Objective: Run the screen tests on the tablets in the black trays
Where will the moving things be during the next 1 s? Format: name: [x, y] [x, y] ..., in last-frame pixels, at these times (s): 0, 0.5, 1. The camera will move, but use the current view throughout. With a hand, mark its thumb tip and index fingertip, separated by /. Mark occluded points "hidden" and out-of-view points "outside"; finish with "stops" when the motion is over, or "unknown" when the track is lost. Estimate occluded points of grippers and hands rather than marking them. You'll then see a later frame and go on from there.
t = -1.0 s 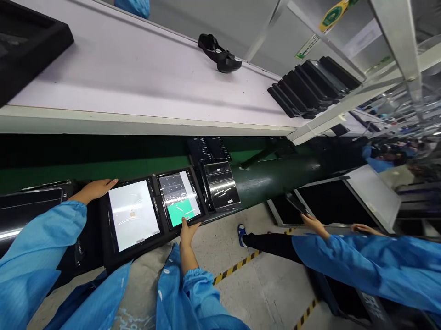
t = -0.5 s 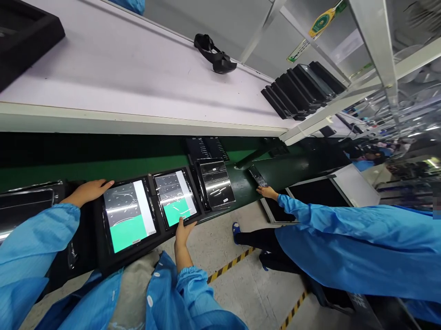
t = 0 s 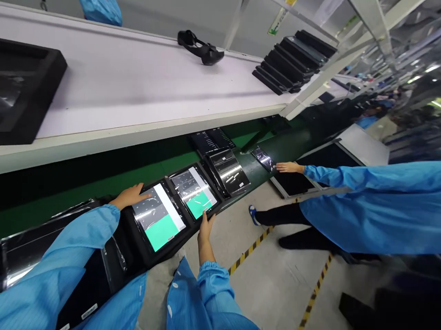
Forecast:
left hand: [151, 195]/[145, 185] [154, 194]/[148, 184] [166, 184]/[163, 175]
right hand: [204, 211]/[213, 213] [182, 231]/[189, 226] [210, 208]/[216, 209]

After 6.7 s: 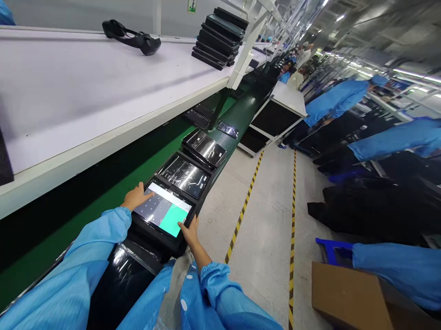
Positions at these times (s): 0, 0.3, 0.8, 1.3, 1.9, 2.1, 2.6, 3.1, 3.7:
left hand: [153, 191]/[143, 188] [151, 188]/[143, 189] [150, 188]/[143, 189] [150, 189]/[144, 191] [145, 188]/[144, 190] [135, 192]/[134, 195] [136, 209]/[120, 214] [131, 212]/[121, 214] [132, 212]/[121, 214]
right hand: [179, 223]/[192, 212] [178, 226]/[191, 213] [178, 227]/[192, 213] [188, 220]/[193, 214] [205, 194]/[204, 190] [195, 180]/[190, 177] [187, 175]/[181, 173] [179, 174]/[172, 170] [184, 172]/[179, 170]

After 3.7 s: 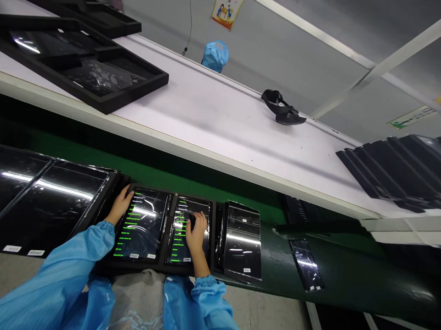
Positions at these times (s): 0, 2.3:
black tray holding two tablets: [167, 229] [183, 182]
left hand: [131, 191]/[130, 185] [155, 178]/[155, 176]
right hand: [190, 221]/[191, 215] [209, 196]/[209, 196]

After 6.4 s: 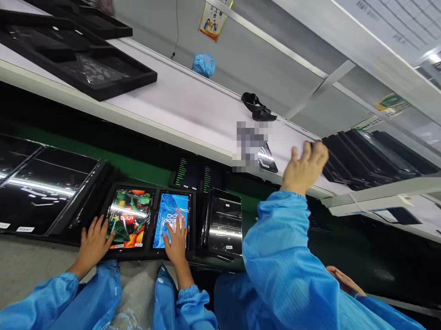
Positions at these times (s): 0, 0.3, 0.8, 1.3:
left hand: [111, 232]/[108, 220] [111, 229]/[110, 219] [132, 242]/[139, 232] [120, 207]/[120, 198]
right hand: [304, 156]/[277, 156] [343, 194]/[345, 175] [176, 240]/[174, 230] [166, 213]/[167, 207]

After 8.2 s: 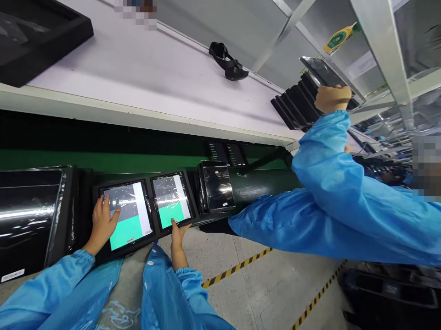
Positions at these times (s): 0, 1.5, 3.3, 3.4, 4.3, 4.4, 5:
left hand: [119, 207]/[107, 194] [108, 235]/[107, 220] [118, 229]/[121, 215] [112, 232]/[112, 220] [104, 237]/[105, 220] stops
right hand: [177, 212]/[184, 206] [173, 229]/[171, 222] [168, 233]/[165, 228] [168, 234]/[164, 229] [131, 243]/[129, 236] stops

